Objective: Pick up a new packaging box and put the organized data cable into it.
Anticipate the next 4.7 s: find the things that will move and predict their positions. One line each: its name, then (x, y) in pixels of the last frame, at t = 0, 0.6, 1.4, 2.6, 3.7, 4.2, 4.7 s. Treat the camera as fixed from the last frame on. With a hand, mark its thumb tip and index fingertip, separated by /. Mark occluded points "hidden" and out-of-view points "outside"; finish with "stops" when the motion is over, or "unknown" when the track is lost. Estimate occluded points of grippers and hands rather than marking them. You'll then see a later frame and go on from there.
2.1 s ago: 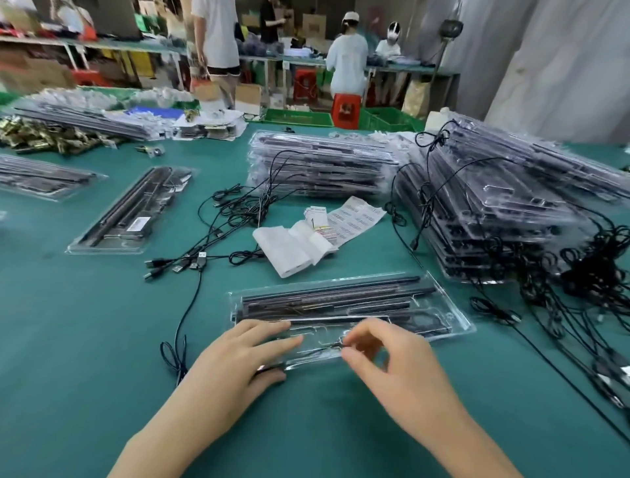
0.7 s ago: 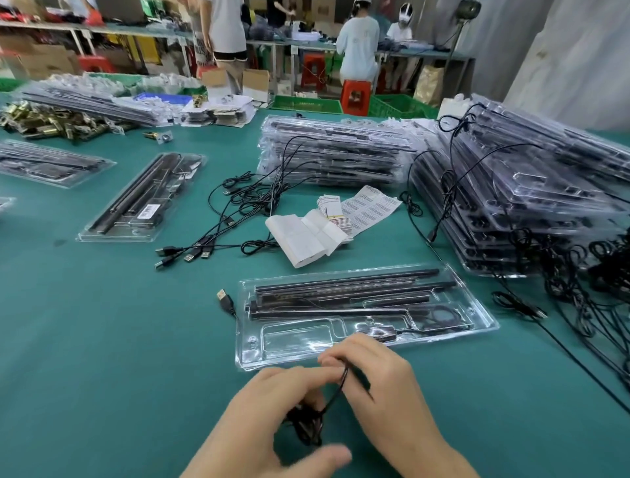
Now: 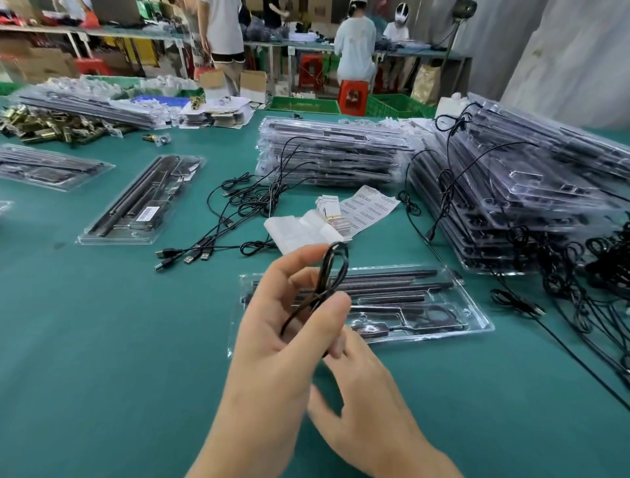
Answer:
black USB cable: (325, 281) (324, 262) (286, 334) (311, 310) (304, 340) (293, 359) (288, 370)
left hand: (342, 309)/(331, 254) (327, 250)/(324, 223) (261, 325)/(282, 297) (326, 301)/(318, 321) (323, 340)/(332, 309) (279, 412)/(276, 382) (298, 397)/(290, 376)
right hand: (303, 381)/(298, 348) (318, 371)/(314, 364) (327, 338)/(320, 351) (324, 324)/(313, 338) (305, 352)/(295, 350) (299, 360)/(289, 344) (302, 361)/(298, 357)

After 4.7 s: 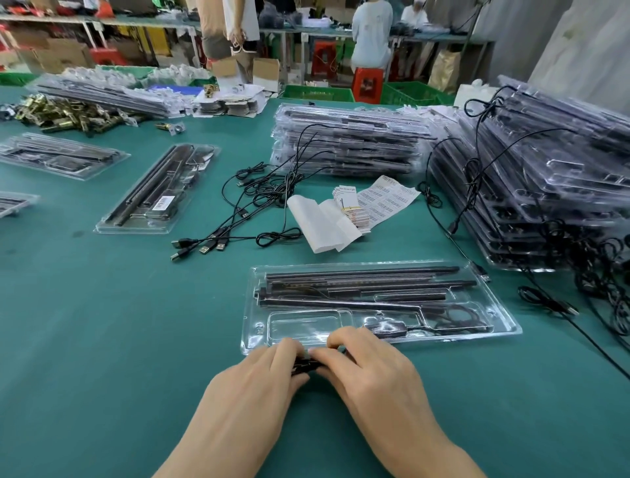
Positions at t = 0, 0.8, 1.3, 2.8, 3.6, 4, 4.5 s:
black USB cable: (306, 365) (299, 373) (299, 371) (276, 357) (282, 351) (290, 335) (295, 329)
left hand: (317, 393)/(308, 372) (292, 360)/(293, 368) (296, 359)/(292, 367) (255, 336)/(254, 344) (253, 338)/(253, 342) (253, 347)/(257, 349) (260, 339)/(242, 345)
right hand: (321, 357)/(317, 352) (299, 369)/(315, 357) (310, 354)/(323, 364) (310, 343)/(320, 359) (311, 331)/(308, 325) (311, 328)/(316, 322) (316, 330)/(321, 320)

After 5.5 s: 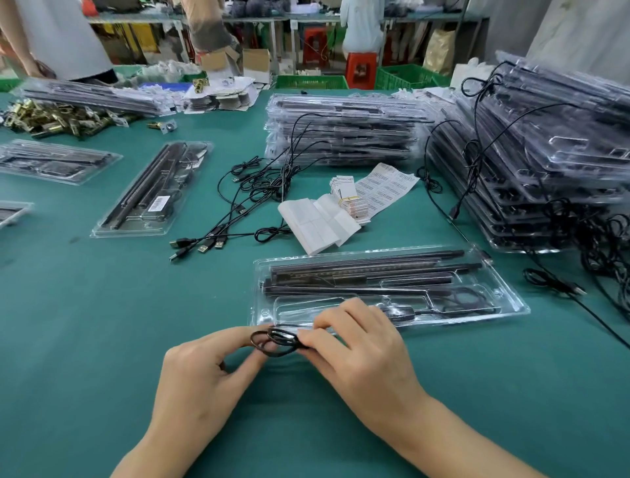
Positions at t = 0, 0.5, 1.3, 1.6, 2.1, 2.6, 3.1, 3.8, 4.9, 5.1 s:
black USB cable: (280, 340) (279, 349) (280, 333) (285, 336) (298, 329) (305, 328) (303, 326) (310, 324) (311, 326) (304, 324)
clear plastic blister box with black rods: (386, 290) (381, 287) (367, 276) (369, 277) (370, 275) (371, 275) (370, 274) (366, 274) (374, 277) (375, 279)
left hand: (262, 349)/(273, 336) (250, 359)/(252, 348) (266, 342)/(257, 347) (264, 336)/(259, 342) (286, 335)/(273, 335) (281, 324)/(273, 325) (301, 333)/(290, 320) (294, 321)/(293, 318) (274, 319)/(288, 325) (280, 336)/(291, 333)
right hand: (306, 328)/(313, 333) (339, 333)/(320, 344) (304, 329)/(312, 329) (308, 323)/(322, 331) (305, 331)/(310, 317) (321, 337)/(314, 307) (325, 319)/(331, 321) (351, 325)/(334, 292) (337, 306)/(341, 311) (336, 307)/(342, 311)

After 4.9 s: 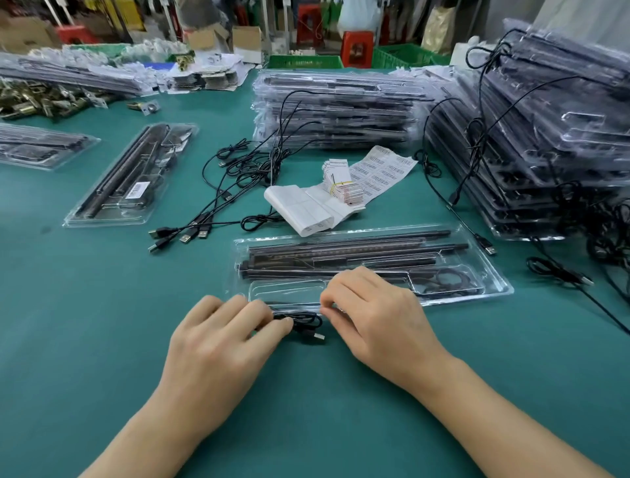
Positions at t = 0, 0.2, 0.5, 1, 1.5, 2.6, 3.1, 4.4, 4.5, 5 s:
black USB cable: (299, 322) (291, 321) (296, 319) (296, 308) (313, 313) (283, 301) stops
clear plastic blister box with black rods: (368, 268) (369, 270) (370, 271) (371, 272) (371, 269) (371, 277) stops
left hand: (260, 315)/(274, 321) (265, 334)/(278, 330) (284, 361)/(281, 321) (299, 337)/(294, 309) (313, 313)/(308, 315) (237, 304)/(230, 269) (237, 329)/(238, 302) (308, 326)/(313, 309) (322, 314)/(324, 299) (352, 161)/(355, 155)
right hand: (327, 300)/(332, 305) (326, 301)/(333, 306) (327, 300)/(333, 304) (327, 300)/(332, 304) (327, 301)/(332, 303) (327, 302)/(332, 305) (328, 304)/(334, 309) (326, 304)/(336, 307) (324, 306)/(333, 309) (319, 318)/(331, 315)

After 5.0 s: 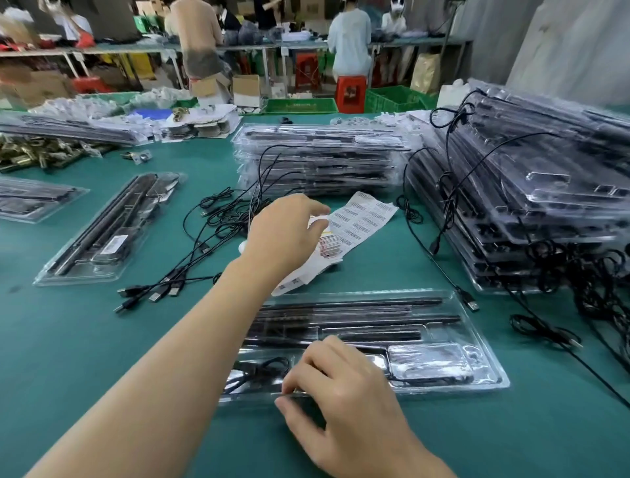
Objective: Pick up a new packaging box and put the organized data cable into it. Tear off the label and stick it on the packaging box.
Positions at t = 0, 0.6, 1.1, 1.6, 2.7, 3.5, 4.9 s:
clear plastic blister box with black rods: (354, 345) (354, 345) (354, 345) (354, 345) (354, 345) (334, 345) (330, 347)
small folded white leaflet: hidden hidden hidden (327, 231) (256, 423) (172, 435) (198, 406)
left hand: (324, 216)/(329, 209) (324, 235)/(327, 236) (323, 229)/(325, 230) (314, 241)/(313, 244) (201, 429)/(216, 372) (190, 384)/(187, 383) (188, 381)/(187, 379)
right hand: (282, 394)/(296, 391) (347, 252)/(342, 240) (323, 247)/(320, 241) (314, 253)/(314, 221) (288, 416)/(281, 415) (222, 402)/(219, 415) (239, 395)/(233, 411)

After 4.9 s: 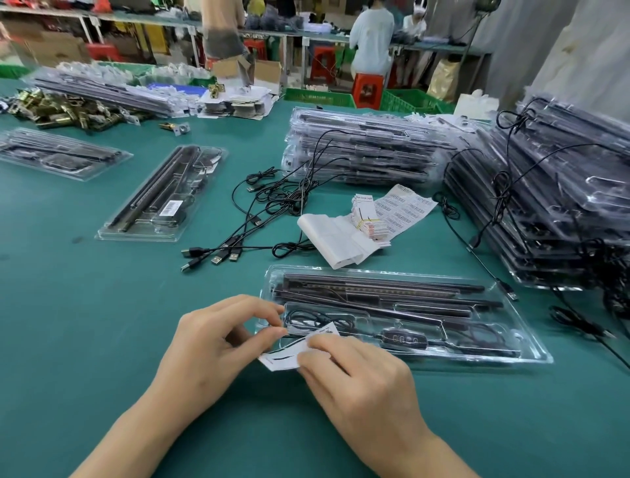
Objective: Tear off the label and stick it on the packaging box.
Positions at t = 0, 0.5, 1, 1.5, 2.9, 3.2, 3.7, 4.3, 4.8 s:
black USB cable: (317, 321) (317, 321) (317, 321) (317, 321) (353, 330) (352, 334) stops
clear plastic blister box with black rods: (399, 315) (397, 313) (401, 312) (407, 309) stops
small folded white leaflet: (298, 350) (303, 342) (302, 336) (249, 388) (204, 372) stops
left hand: (281, 330)/(275, 329) (284, 331)/(272, 318) (281, 348)/(275, 302) (223, 364)/(237, 349) (329, 321)/(360, 313) (333, 324)/(359, 319) (333, 324)/(361, 318) (330, 326)/(360, 317) (327, 331)/(360, 321)
right hand: (316, 350)/(313, 362) (320, 406)/(314, 356) (317, 415)/(314, 357) (316, 421)/(311, 359) (346, 434)/(372, 360) (348, 434)/(377, 367) (344, 432)/(376, 366) (348, 433)/(375, 358) (371, 416)/(381, 345)

